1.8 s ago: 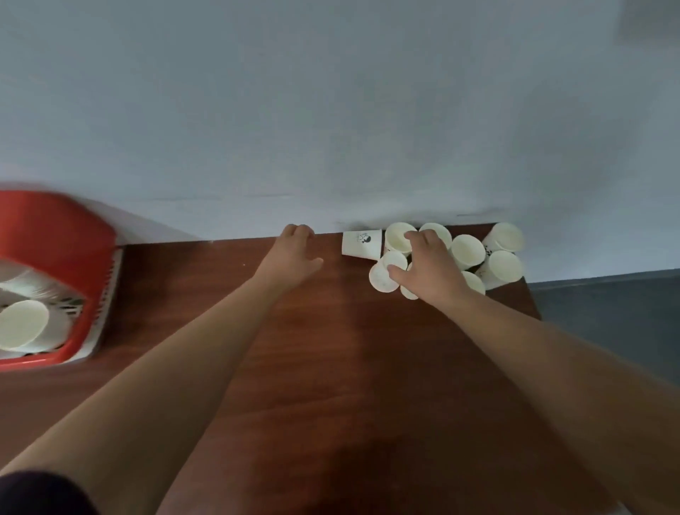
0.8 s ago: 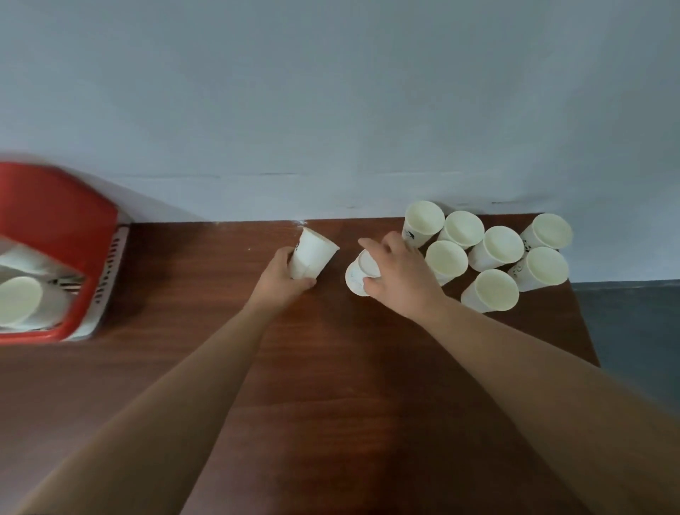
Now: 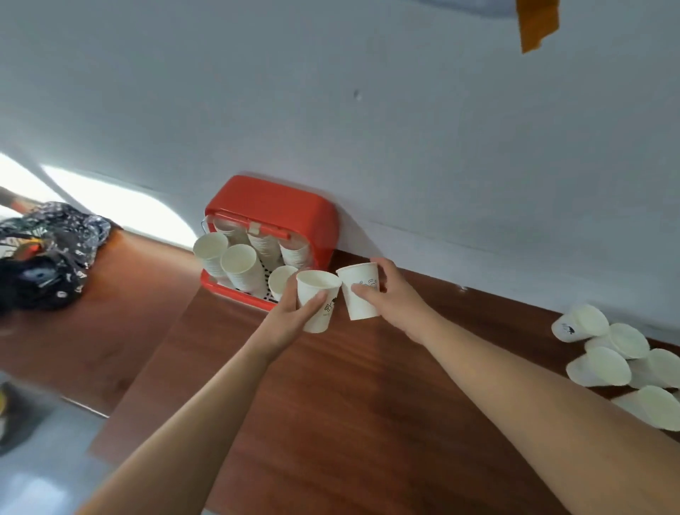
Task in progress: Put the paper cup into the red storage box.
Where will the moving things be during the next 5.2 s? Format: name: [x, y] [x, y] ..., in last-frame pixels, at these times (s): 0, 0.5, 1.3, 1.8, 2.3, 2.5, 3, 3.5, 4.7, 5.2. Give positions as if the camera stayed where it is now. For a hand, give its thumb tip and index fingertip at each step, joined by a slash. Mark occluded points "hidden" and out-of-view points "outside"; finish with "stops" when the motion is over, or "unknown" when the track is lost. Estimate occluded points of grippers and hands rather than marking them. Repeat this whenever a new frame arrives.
white paper cup: [318, 299] [272, 263] [281, 282] hidden hidden hidden hidden hidden hidden hidden
white paper cup: [360, 290] [334, 284] [300, 263] [282, 268] [281, 281] [281, 283] [281, 283] [281, 283] [281, 283] hidden
white paper cup: [599, 367] [599, 367] [599, 367] [599, 367] [599, 367] [599, 367] [599, 367] [599, 367] [518, 333] [291, 286]
white paper cup: [648, 408] [648, 408] [648, 408] [648, 408] [648, 408] [648, 408] [648, 408] [648, 408] [564, 342] [377, 291]
left hand: [328, 292]/[319, 271] [283, 271]/[265, 248] [282, 299]/[275, 267] [257, 268]/[272, 269] [269, 285]/[266, 272] [262, 288]/[259, 285] [423, 352]/[411, 339] [638, 397]/[607, 354] [544, 360]/[531, 320] [307, 308]/[276, 271]
right hand: [354, 287]/[371, 256] [324, 282]/[345, 256] [291, 274]/[312, 244] [268, 282]/[287, 248] [277, 298]/[291, 269] [290, 301]/[310, 274] [503, 375]/[518, 345] outside [580, 365]/[598, 330] [369, 316]/[391, 272]

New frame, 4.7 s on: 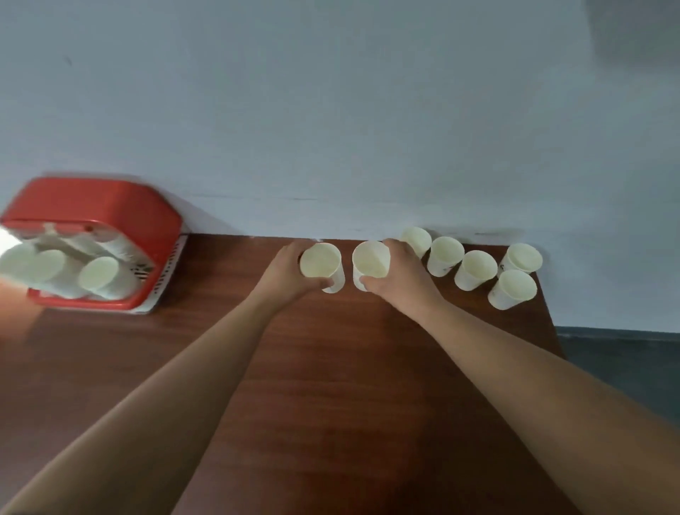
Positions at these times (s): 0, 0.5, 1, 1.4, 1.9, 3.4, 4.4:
white paper cup: [323, 267] [87, 276] [103, 270] [117, 274] hidden hidden hidden
white paper cup: [371, 264] [136, 262] [73, 244] [29, 250] [53, 275] hidden hidden
white paper cup: [476, 270] [476, 270] [476, 270] [476, 270] [476, 270] [476, 270] [455, 284]
left hand: [332, 284]/[322, 250] [86, 293]/[49, 264] [94, 282]/[64, 254] [104, 293]/[85, 266] [85, 287]/[82, 267] [413, 260]/[393, 229] [419, 259]/[408, 223]
right hand: [359, 280]/[381, 245] [132, 284]/[161, 237] [85, 264]/[111, 224] [59, 273]/[74, 238] [85, 293]/[91, 256] [469, 276]/[494, 250] [456, 289]/[465, 265]

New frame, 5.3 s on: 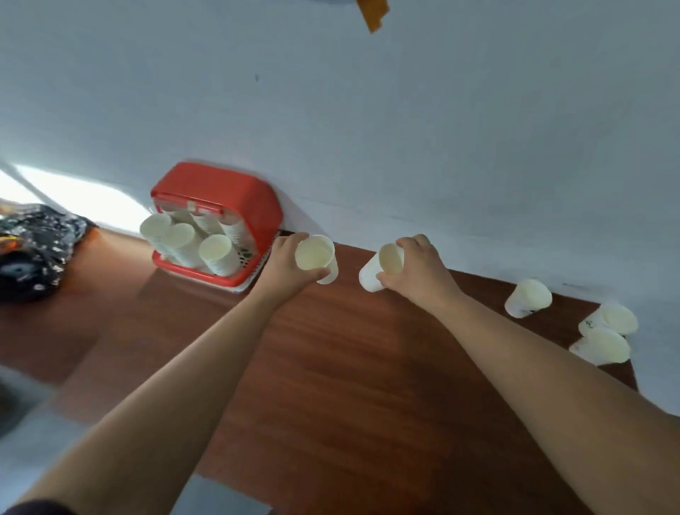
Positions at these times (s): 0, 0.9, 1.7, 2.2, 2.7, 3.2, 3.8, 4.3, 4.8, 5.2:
white paper cup with girl print: [318, 259] [222, 249] hidden hidden hidden hidden hidden hidden hidden hidden
white paper cup: [381, 268] [237, 238] [202, 245] stops
white paper cup with girl print: [528, 298] [528, 298] [528, 298] [528, 298] [528, 298] [528, 298] [526, 300] [520, 316] [533, 317] [531, 321]
white paper cup with round print: [600, 347] [600, 347] [600, 347] [600, 347] [600, 347] [600, 347] [601, 346] [597, 325] [576, 307] [543, 315]
left hand: [328, 274]/[309, 238] [223, 260]/[212, 228] [188, 252]/[169, 225] [190, 253]/[173, 227] [235, 283]/[233, 272] [462, 290]/[449, 272] [544, 316]/[531, 277] [545, 316]/[520, 290] [582, 320]/[550, 297] [555, 298]/[545, 313]
right hand: [379, 276]/[398, 242] [234, 246]/[254, 221] [209, 264]/[215, 231] [209, 263]/[225, 229] [287, 274]/[308, 258] [545, 324]/[567, 315] [584, 345]/[630, 345] [611, 321]/[619, 316] [593, 303]/[588, 293] [607, 308]/[623, 310]

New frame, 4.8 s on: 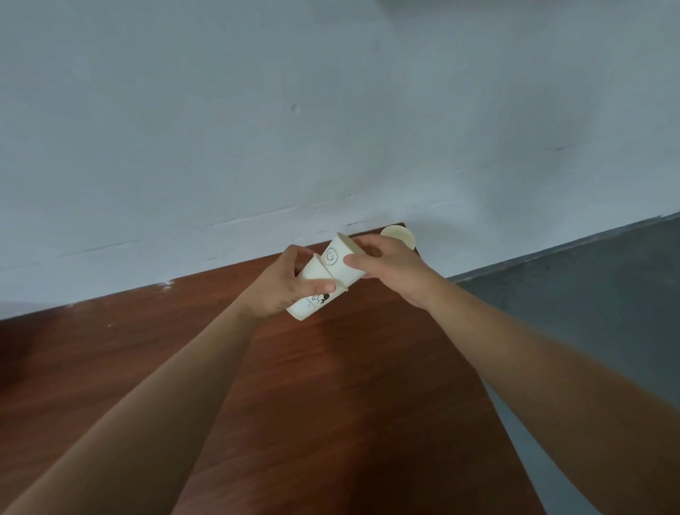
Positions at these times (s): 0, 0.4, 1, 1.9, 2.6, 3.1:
white paper cup with girl print: [313, 290] [322, 288] [294, 304] outside outside outside
white paper cup with round print: [342, 261] [326, 279] [297, 296] outside outside outside
white paper cup with panda print: [397, 237] [392, 244] [319, 252] outside outside outside
left hand: [338, 285]/[318, 261] [320, 261]/[324, 278] [293, 274]/[302, 294] outside outside outside
right hand: [345, 257]/[343, 243] [375, 243]/[392, 234] [335, 251]/[336, 253] outside outside outside

